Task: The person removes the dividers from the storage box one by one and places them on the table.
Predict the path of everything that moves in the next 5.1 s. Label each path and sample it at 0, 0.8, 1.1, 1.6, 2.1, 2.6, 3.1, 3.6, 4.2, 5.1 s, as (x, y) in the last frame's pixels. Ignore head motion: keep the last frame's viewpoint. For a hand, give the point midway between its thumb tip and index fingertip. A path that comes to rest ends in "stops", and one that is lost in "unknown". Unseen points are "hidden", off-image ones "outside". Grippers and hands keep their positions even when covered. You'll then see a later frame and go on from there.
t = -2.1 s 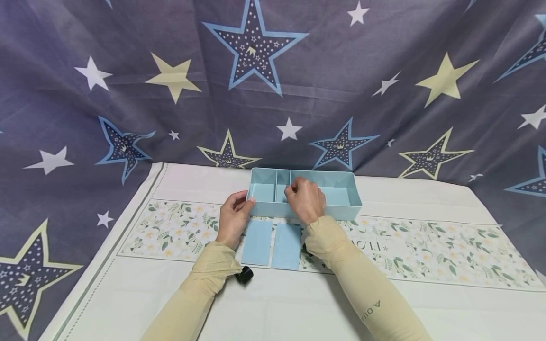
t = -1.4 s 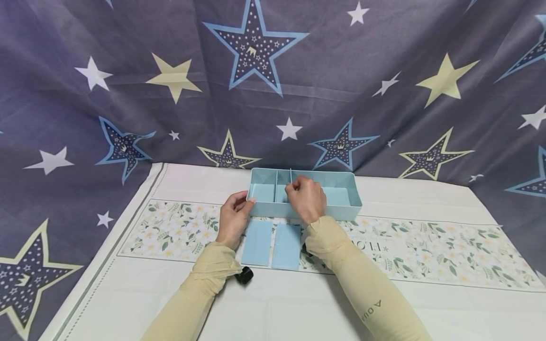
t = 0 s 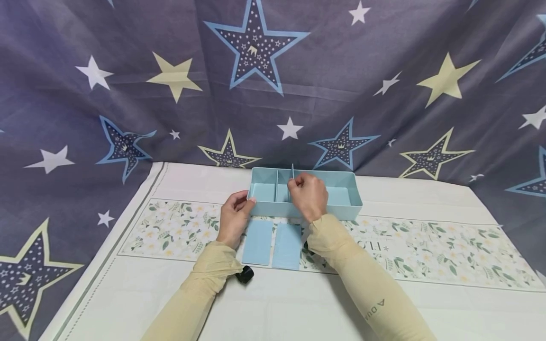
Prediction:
light blue plastic divider: (293, 177) (292, 178) (292, 177) (293, 176) (295, 177) (297, 179) (305, 188) (310, 193) (314, 204) (325, 221)
right hand: (286, 183) (289, 179) (291, 180) (292, 181) (295, 180) (299, 183) (307, 189) (313, 194) (317, 206) (329, 222)

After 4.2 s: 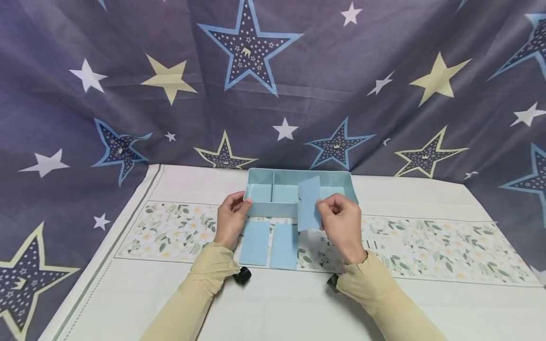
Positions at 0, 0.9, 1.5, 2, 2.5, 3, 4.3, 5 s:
light blue plastic divider: (309, 204) (320, 221) (321, 237) (317, 241) stops
right hand: (313, 205) (324, 221) (326, 235) (320, 238) (319, 238) (318, 240) (317, 243) (322, 245)

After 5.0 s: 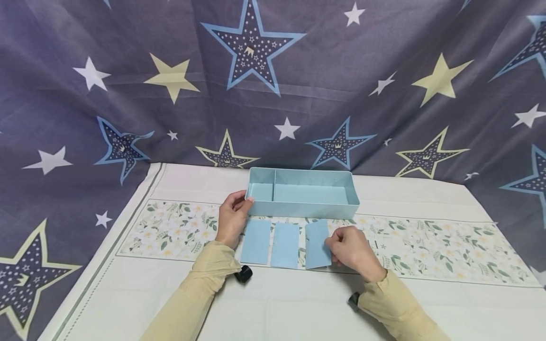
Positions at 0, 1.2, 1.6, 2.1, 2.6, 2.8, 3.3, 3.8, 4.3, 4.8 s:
right hand: (323, 244) (324, 249) (324, 249) (324, 249) (324, 248) (324, 247) (324, 244) (317, 241) (311, 240) (303, 233)

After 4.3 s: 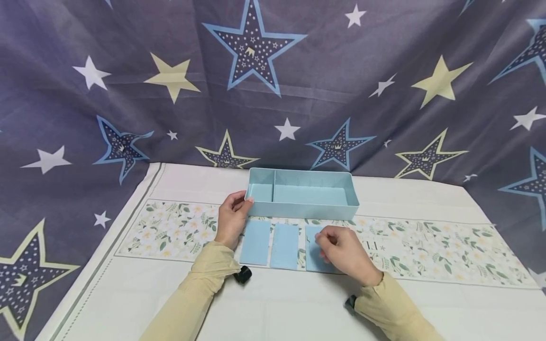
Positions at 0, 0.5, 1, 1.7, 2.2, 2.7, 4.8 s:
right hand: (310, 241) (303, 234) (288, 224) (280, 202) (279, 192) (275, 185) (265, 189)

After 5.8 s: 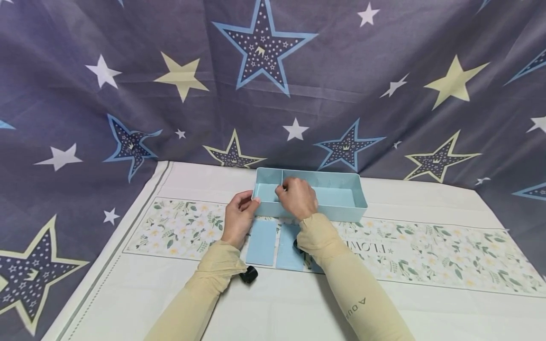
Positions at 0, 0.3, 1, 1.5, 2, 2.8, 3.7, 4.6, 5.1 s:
light blue plastic divider: (282, 183) (282, 183) (282, 182) (283, 179) (284, 178) (288, 177) (293, 178) (304, 196) (320, 209)
right hand: (274, 189) (274, 187) (275, 184) (276, 182) (278, 178) (284, 175) (293, 175) (306, 190) (324, 203)

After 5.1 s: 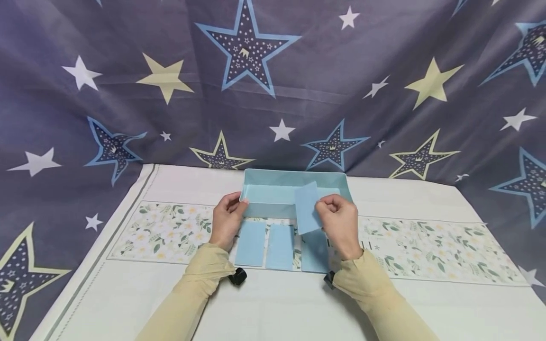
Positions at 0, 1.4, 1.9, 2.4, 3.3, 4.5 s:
light blue plastic divider: (307, 208) (339, 232) (343, 243) (343, 247) stops
right hand: (311, 203) (344, 226) (346, 236) (346, 240) (348, 244) (351, 250)

